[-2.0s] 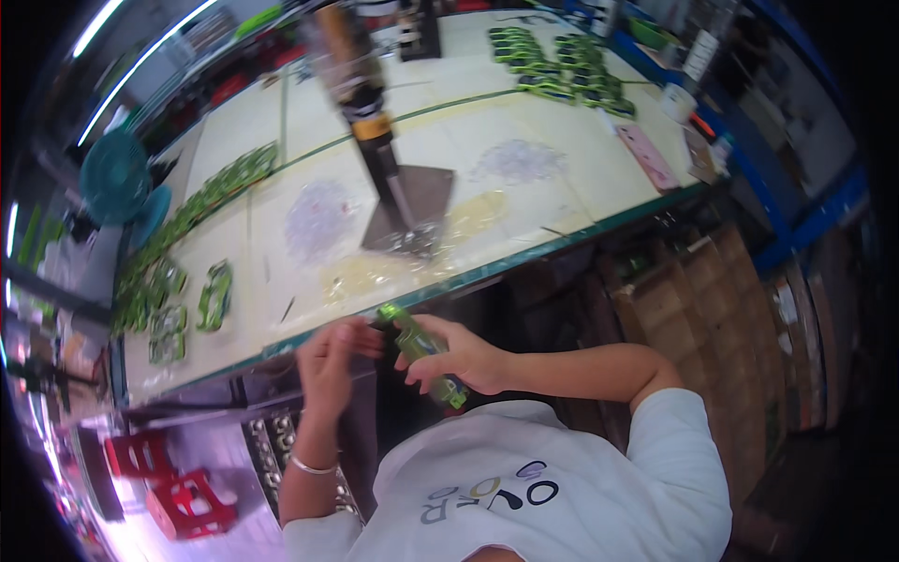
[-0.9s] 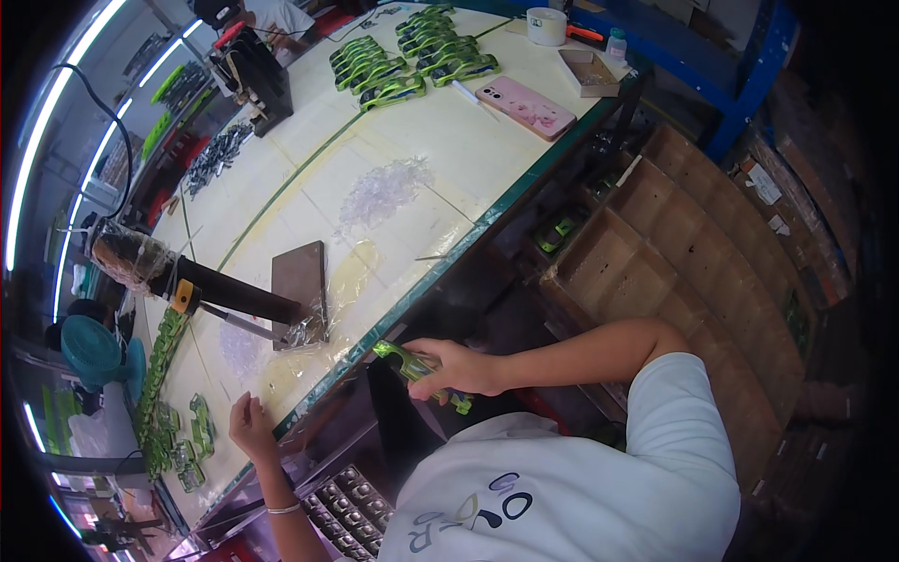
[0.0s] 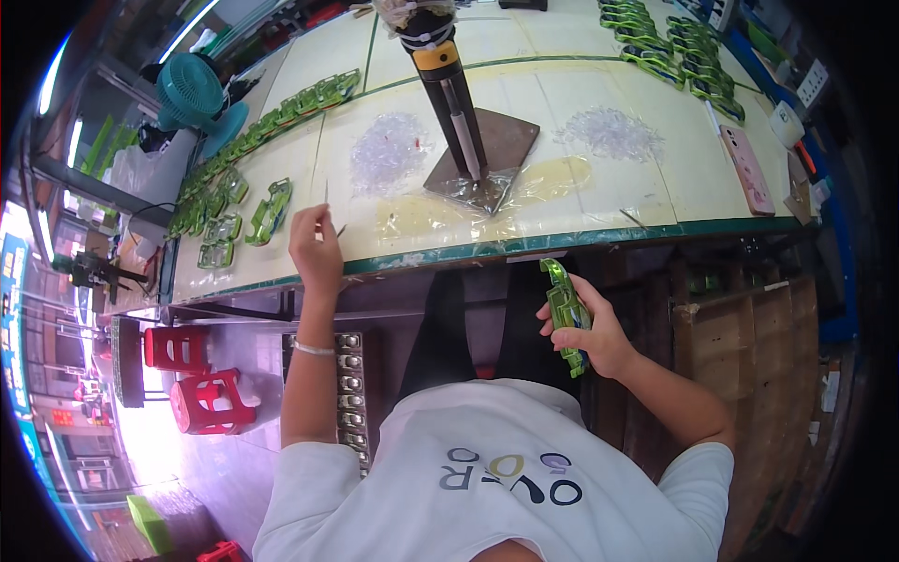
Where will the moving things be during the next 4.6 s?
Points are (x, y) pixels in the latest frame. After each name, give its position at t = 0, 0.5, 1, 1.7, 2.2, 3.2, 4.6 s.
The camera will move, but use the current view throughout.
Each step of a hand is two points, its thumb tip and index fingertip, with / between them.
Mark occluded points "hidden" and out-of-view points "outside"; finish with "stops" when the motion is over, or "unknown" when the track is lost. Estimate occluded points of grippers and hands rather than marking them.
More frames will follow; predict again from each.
green toy car body shell: (566, 316) (560, 314) (549, 311) (564, 305) (566, 315) (549, 306) (531, 347)
left hand: (329, 218)/(329, 209) (353, 195)/(356, 195) (350, 199)/(348, 196) (489, 325)/(498, 302) (533, 341)/(542, 310) (519, 325)/(522, 289) (495, 322)/(516, 328)
right hand: (556, 337)/(553, 279) (549, 336)/(550, 281) (535, 333)/(540, 279) (551, 348)/(573, 271) (552, 350)/(574, 278) (543, 342)/(560, 275) (638, 156)/(643, 152)

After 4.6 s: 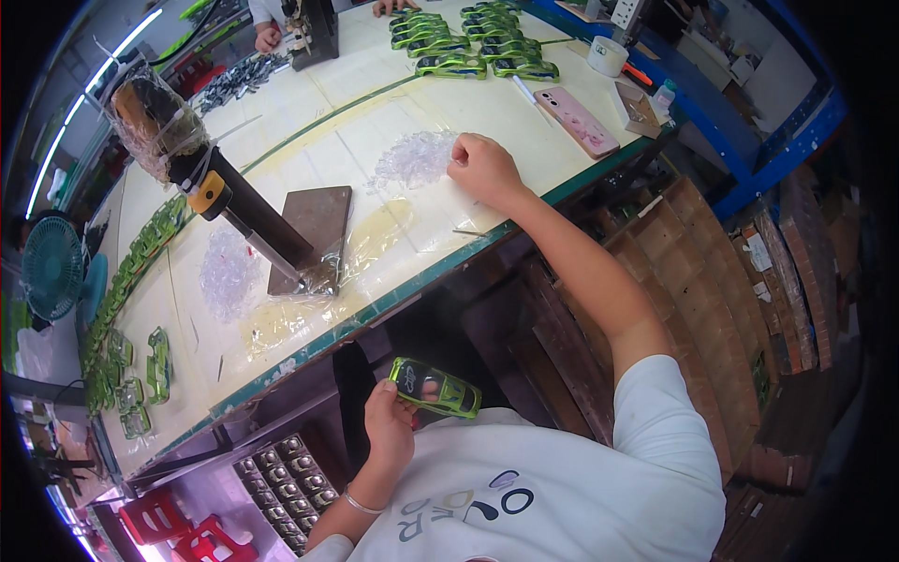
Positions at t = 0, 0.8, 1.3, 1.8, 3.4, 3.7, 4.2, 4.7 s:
right hand: (457, 163)/(461, 157) (456, 156)/(449, 157) (451, 186)/(449, 189) (459, 187)/(460, 179) (446, 357)/(443, 356) (449, 360)/(444, 359) (448, 366)/(437, 355) (448, 379)/(431, 371)

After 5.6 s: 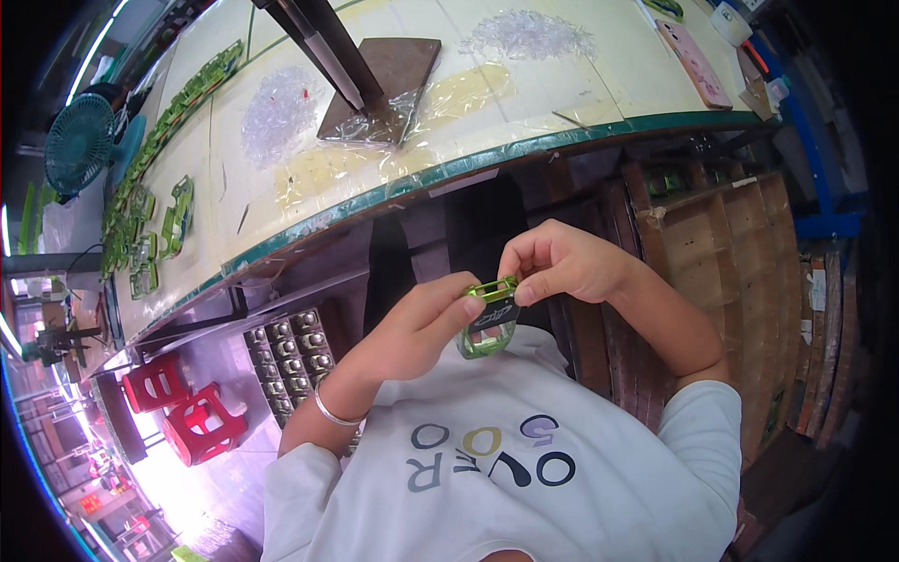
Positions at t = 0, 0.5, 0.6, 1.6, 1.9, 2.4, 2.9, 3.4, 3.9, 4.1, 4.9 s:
green toy car body shell: (489, 318) (488, 300) (484, 294) (499, 300) (498, 299) (497, 269) (497, 275) (497, 278) (494, 266) (492, 268) (438, 174)
left hand: (476, 299)/(481, 317) (449, 272)/(476, 286) (441, 271)/(472, 277) (497, 289)/(492, 302) (493, 284)/(489, 295) (482, 263)/(495, 275) (466, 277)/(496, 277) (464, 279)/(494, 279) (445, 266)/(486, 262) (437, 270)/(464, 257) (392, 215)/(409, 132)
right hand: (517, 303)/(506, 292) (510, 268)/(498, 247) (511, 272)/(501, 247) (546, 253)/(543, 253) (549, 248)/(540, 246) (505, 302)/(514, 218) (501, 304)/(493, 235) (508, 305)/(487, 235) (489, 304)/(477, 254) (485, 313)/(462, 288) (460, 111)/(393, 135)

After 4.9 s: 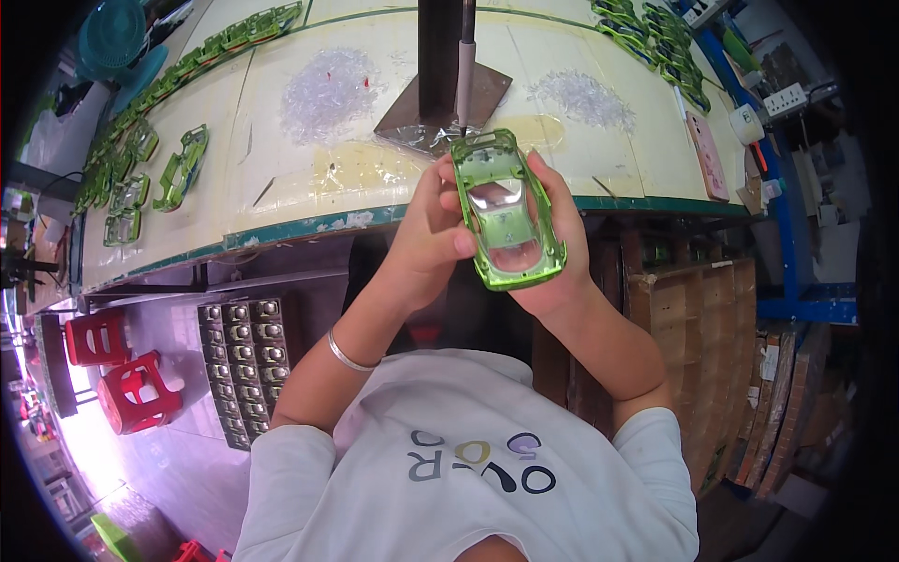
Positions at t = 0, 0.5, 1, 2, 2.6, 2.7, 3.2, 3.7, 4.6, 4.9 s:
green toy car body shell: (506, 209) (503, 187) (506, 189) (510, 187) (517, 170) (517, 170) (520, 161) (518, 183) (621, 55) (610, 41)
left hand: (484, 241)/(477, 159) (472, 190)/(471, 134) (464, 187)/(473, 141) (480, 231)/(440, 142) (490, 312)/(431, 148) (490, 313)/(431, 148) (494, 322)/(438, 146) (483, 293)/(445, 166) (335, 212)/(334, 210) (336, 213)/(334, 213)
right hand: (536, 158)/(468, 158) (544, 131)/(474, 134) (555, 132)/(474, 137) (538, 136)/(468, 152) (536, 128)/(480, 148) (536, 128)/(476, 150) (539, 122)/(470, 143) (539, 144)/(483, 171) (614, 68)/(616, 49) (604, 51)/(604, 32)

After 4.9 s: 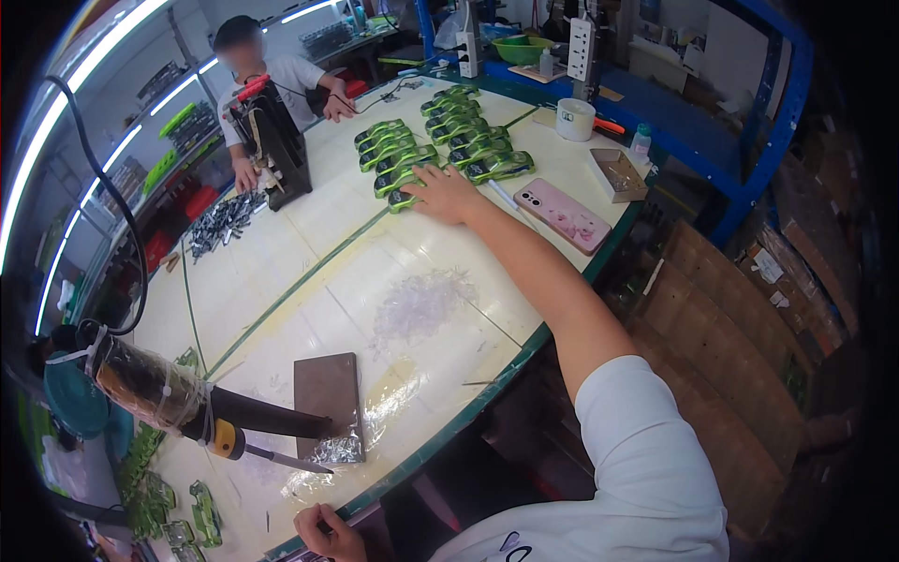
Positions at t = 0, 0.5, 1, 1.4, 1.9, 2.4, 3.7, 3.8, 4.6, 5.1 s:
green toy car body shell: (205, 513) (205, 513) (205, 513) (204, 507) (211, 517) (247, 536) (458, 498) (458, 497) (462, 499) (470, 514)
left hand: (321, 509)/(320, 510) (329, 504)/(326, 504) (237, 486)/(221, 482) (221, 519)/(194, 512) (236, 526)/(198, 526) (281, 555)/(243, 545) (256, 463)/(257, 465) (262, 473)/(262, 472) (345, 526)/(345, 520) (405, 547)/(403, 529)
right hand: (417, 206)/(405, 186) (436, 217)/(422, 191) (473, 398)/(449, 381) unknown

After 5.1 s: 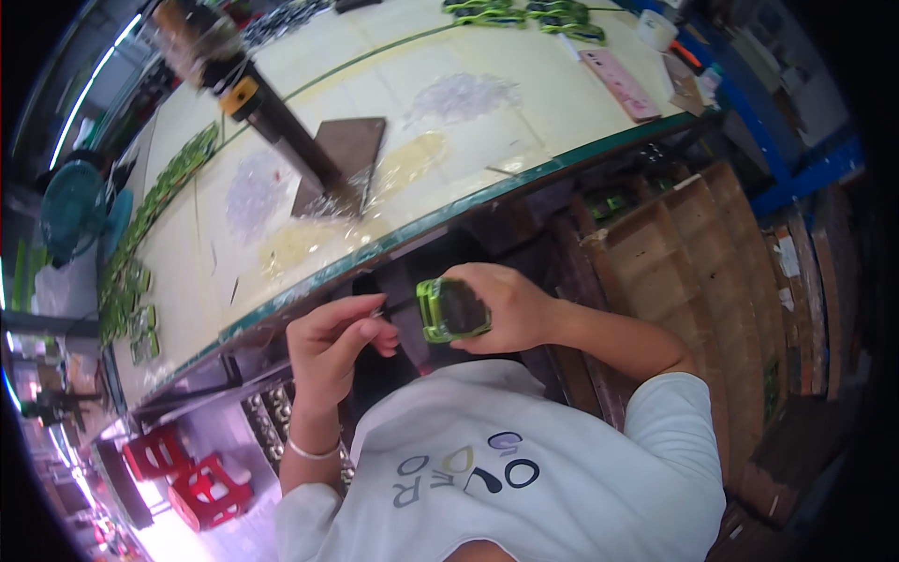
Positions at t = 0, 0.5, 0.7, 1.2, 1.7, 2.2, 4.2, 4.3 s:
green toy car body shell: (452, 309) (454, 327) (453, 330) (452, 342) (455, 329) (451, 318) (465, 272) (465, 273)
left hand: (371, 324)/(377, 301) (427, 334)/(431, 307) (430, 346)/(430, 314) (432, 345)/(433, 329) (314, 238)/(317, 237) (276, 208)/(272, 207) (444, 306)/(442, 275) (443, 307)/(442, 276)
right hand: (459, 340)/(446, 283) (463, 326)/(448, 283) (464, 328)/(447, 289) (468, 334)/(448, 306) (471, 334)/(446, 296) (467, 328)/(446, 287) (469, 305)/(465, 243) (469, 305)/(466, 243)

